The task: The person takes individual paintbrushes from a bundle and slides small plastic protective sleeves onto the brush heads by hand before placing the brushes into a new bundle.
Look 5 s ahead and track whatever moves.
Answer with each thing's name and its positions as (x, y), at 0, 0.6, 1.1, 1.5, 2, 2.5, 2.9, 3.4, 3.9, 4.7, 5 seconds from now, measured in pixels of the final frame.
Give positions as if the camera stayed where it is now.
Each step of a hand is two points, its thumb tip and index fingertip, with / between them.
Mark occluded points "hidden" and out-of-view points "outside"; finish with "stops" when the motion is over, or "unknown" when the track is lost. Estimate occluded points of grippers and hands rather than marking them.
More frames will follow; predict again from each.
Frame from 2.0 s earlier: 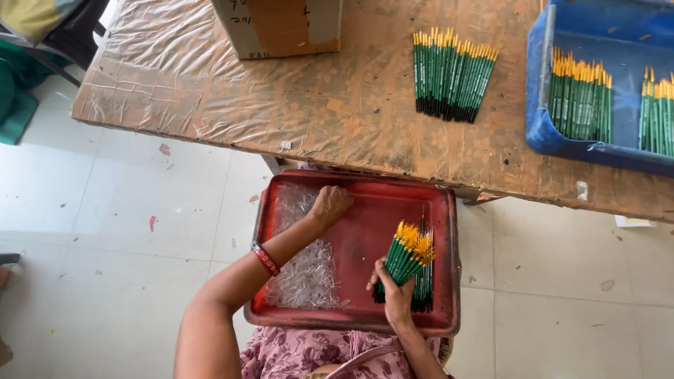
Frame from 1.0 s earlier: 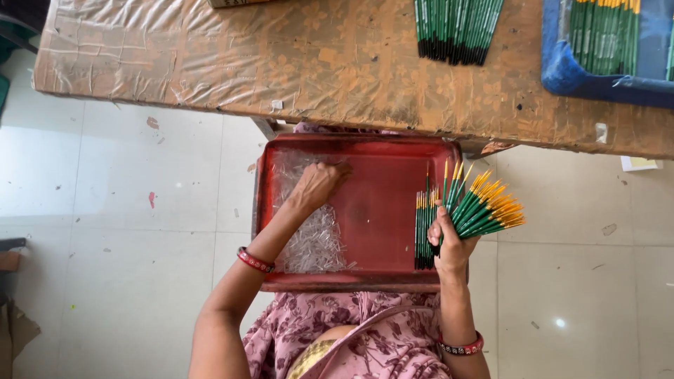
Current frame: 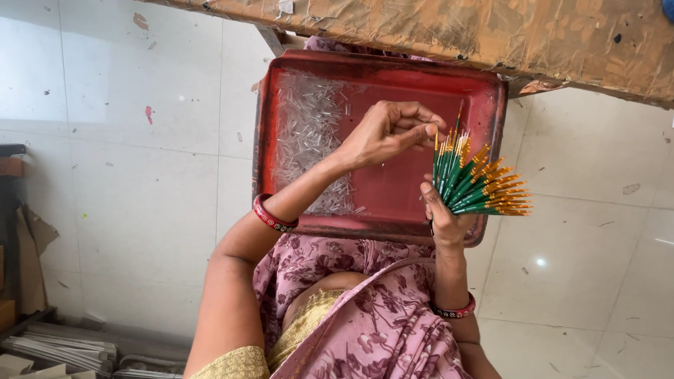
bundle of green paintbrushes: (474, 189) (483, 185) (481, 191) (491, 175) (488, 192) (450, 178) (493, 178) (488, 193) (474, 175) (485, 194) (455, 190)
green paintbrush: hidden (445, 170) (441, 177) (424, 167) (424, 167) hidden hidden hidden hidden hidden hidden
green paintbrush: hidden hidden hidden (473, 150) (446, 177) (431, 169) (431, 172) hidden hidden hidden hidden
green paintbrush: hidden hidden hidden hidden hidden hidden (463, 160) (445, 181) (426, 170) hidden hidden
green paintbrush: hidden hidden hidden hidden hidden hidden hidden hidden hidden (441, 181) (428, 175)
left hand: (431, 129)/(445, 125) (433, 130)/(443, 126) (439, 130)/(450, 129) (414, 139)/(416, 119) (435, 118)/(452, 115) (431, 131)/(432, 126) (428, 146)/(430, 137) (435, 120)/(449, 120) (422, 132)/(424, 123) (432, 130)/(446, 128) (435, 142)/(431, 143)
right hand: (428, 185)/(438, 176) (443, 180)/(452, 169) (434, 186)/(441, 181) (461, 166)/(465, 166) (441, 190)/(450, 180) (432, 173)/(444, 169) (454, 175)/(459, 175) (437, 194)/(449, 185) (443, 174)/(459, 168) (436, 190)/(446, 184) (428, 184)/(438, 177)

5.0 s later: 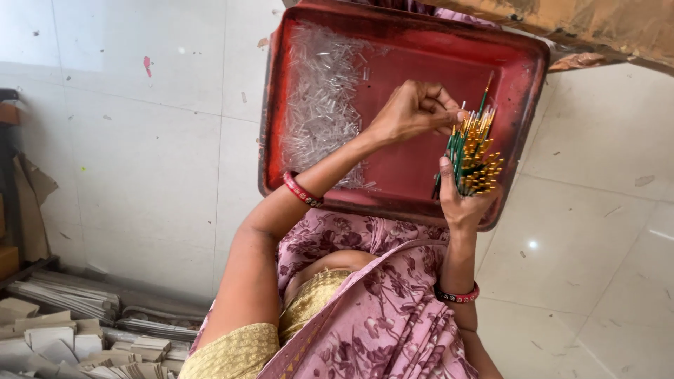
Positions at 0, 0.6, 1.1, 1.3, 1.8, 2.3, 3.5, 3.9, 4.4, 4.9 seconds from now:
bundle of green paintbrushes: (476, 166) (490, 159) (502, 157) (512, 155) (519, 150) (501, 159) (521, 158) (510, 169) (513, 153) (510, 171)
green paintbrush: hidden hidden hidden hidden (478, 136) (455, 147) (455, 146) hidden hidden hidden
green paintbrush: hidden hidden hidden hidden hidden hidden hidden (462, 157) (434, 148) hidden
left hand: (461, 112)/(455, 112) (389, 90)/(382, 74) (355, 68)/(354, 71) (358, 68)/(355, 73) (381, 69)/(381, 65) (444, 101)/(459, 96) (453, 117)/(458, 109) (468, 94)/(482, 95) (434, 110)/(439, 81) (463, 93)/(476, 92)
right hand: (447, 159)/(459, 151) (460, 151)/(467, 147) (465, 150)/(474, 143) (473, 149)/(480, 146) (479, 147)/(469, 143) (454, 158)/(461, 153) (472, 154)/(473, 150) (456, 166)/(468, 158) (475, 147)/(478, 154) (456, 168)/(466, 160)

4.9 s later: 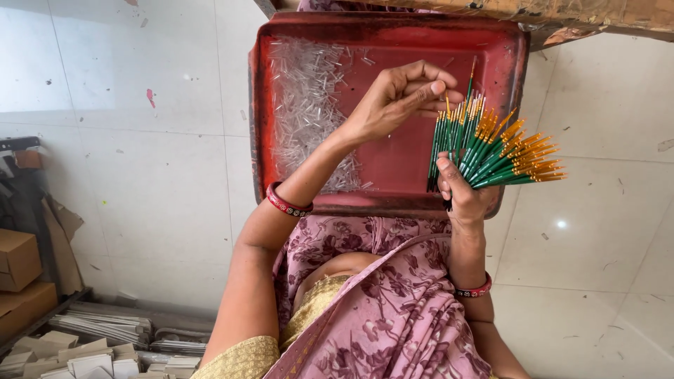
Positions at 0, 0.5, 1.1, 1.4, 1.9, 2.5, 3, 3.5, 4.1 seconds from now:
bundle of green paintbrushes: (499, 159) (488, 166) (508, 165) (503, 165) (496, 155) (499, 141) (490, 154) (486, 159) (492, 145)
green paintbrush: hidden hidden (491, 133) (487, 135) (481, 127) (467, 127) (440, 145) (438, 152) (426, 140)
left hand: (437, 87)/(451, 84) (439, 98)/(445, 101) (443, 73)/(444, 67) (441, 70)/(441, 69) (345, 53)/(357, 44) (357, 80)/(361, 79) (426, 99)/(446, 91) (432, 100)/(441, 100) (423, 112)/(424, 105)
right hand: (445, 162)/(454, 153) (439, 163)/(447, 157) (472, 146)/(468, 150) (468, 143)/(465, 150) (462, 140)/(462, 144) (462, 138)/(459, 133) (437, 155)/(440, 150) (434, 158)/(439, 152) (450, 145)/(456, 145)

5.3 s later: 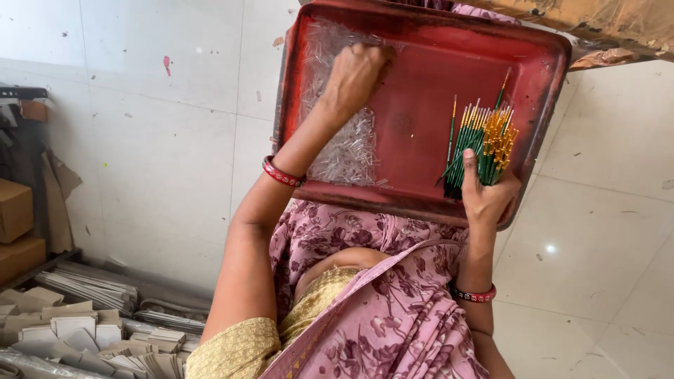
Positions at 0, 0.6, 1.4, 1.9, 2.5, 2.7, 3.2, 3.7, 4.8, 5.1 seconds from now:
bundle of green paintbrushes: (492, 153) (454, 156) (526, 156) (518, 176) (504, 157) (522, 159) (511, 177) (503, 175) (524, 175) (526, 174)
green paintbrush: hidden hidden hidden (471, 159) (439, 153) (448, 156) hidden hidden hidden hidden
left hand: (365, 59)/(370, 58) (383, 53)/(387, 55) (415, 82)/(422, 72) (472, 97)/(491, 93) (448, 110)/(453, 86) (451, 125)/(453, 118) (477, 102)/(492, 99) (476, 115)/(485, 113) (474, 100)/(491, 98) (478, 100)/(493, 97)
right hand: (468, 148)/(477, 156) (428, 163)/(423, 165) (487, 150)/(493, 144) (464, 168)/(470, 164) (469, 153)/(473, 159) (482, 154)/(482, 158) (462, 166)/(467, 164) (456, 164)/(462, 162) (465, 169)/(475, 168) (466, 168)/(477, 166)

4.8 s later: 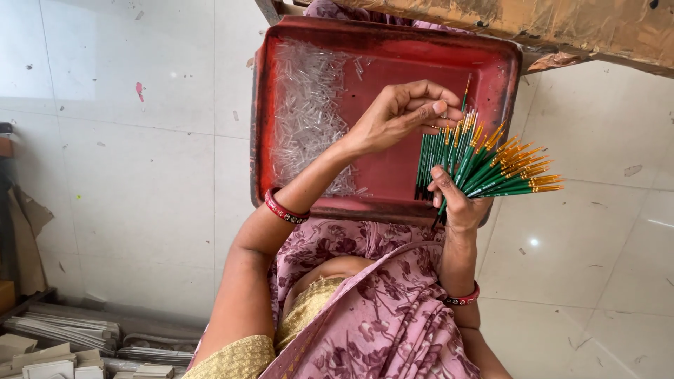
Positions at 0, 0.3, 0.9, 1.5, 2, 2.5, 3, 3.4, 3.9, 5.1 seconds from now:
bundle of green paintbrushes: (494, 171) (495, 169) (442, 152) (470, 141) (415, 132) (424, 107) (437, 105) (442, 99) (446, 99) (465, 132)
green paintbrush: (451, 163) (452, 162) (422, 132) hidden hidden hidden hidden hidden hidden hidden
left hand: (439, 104)/(455, 101) (442, 103)/(456, 100) (423, 95)/(423, 91) (419, 134)/(419, 129) (388, 160)/(384, 156) (397, 167)/(391, 159) (403, 169)/(391, 160) (403, 171)/(387, 160) (405, 174)/(390, 160) (338, 64)/(341, 57)
right hand: (439, 169)/(448, 168) (440, 168)/(450, 166) (431, 153)/(440, 154) (439, 138)/(437, 140) (399, 155)/(396, 165) (399, 129)/(398, 140) (400, 116)/(405, 128) (405, 112)/(409, 129) (407, 112)/(412, 128) (428, 134)/(425, 146)

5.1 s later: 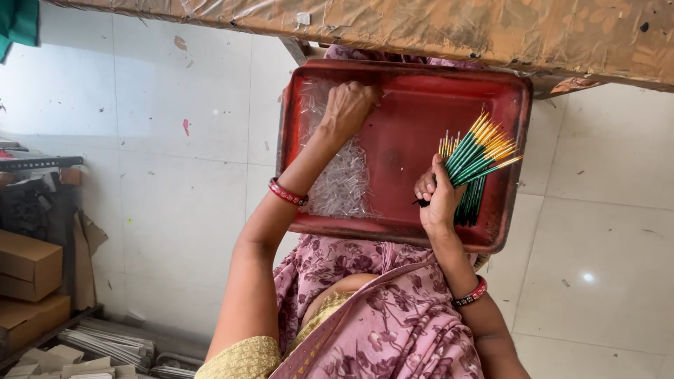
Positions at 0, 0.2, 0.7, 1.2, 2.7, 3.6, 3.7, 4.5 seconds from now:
bundle of green paintbrushes: (472, 156) (471, 157) (471, 157) (536, 178) (460, 173) (493, 186) (490, 182) (489, 177)
left hand: (356, 100)/(359, 94) (367, 98)/(369, 96) (374, 104)/(374, 108) (375, 111)/(371, 116) (431, 131)/(433, 128) (435, 120)/(450, 120) (438, 133)/(450, 133) (433, 131)/(445, 126)
right hand: (437, 158)/(435, 170) (437, 160)/(434, 170) (443, 158)/(436, 165) (502, 166)/(496, 161) (433, 175)/(437, 174) (446, 187)/(453, 183) (444, 185)/(449, 180) (446, 182)/(454, 174)

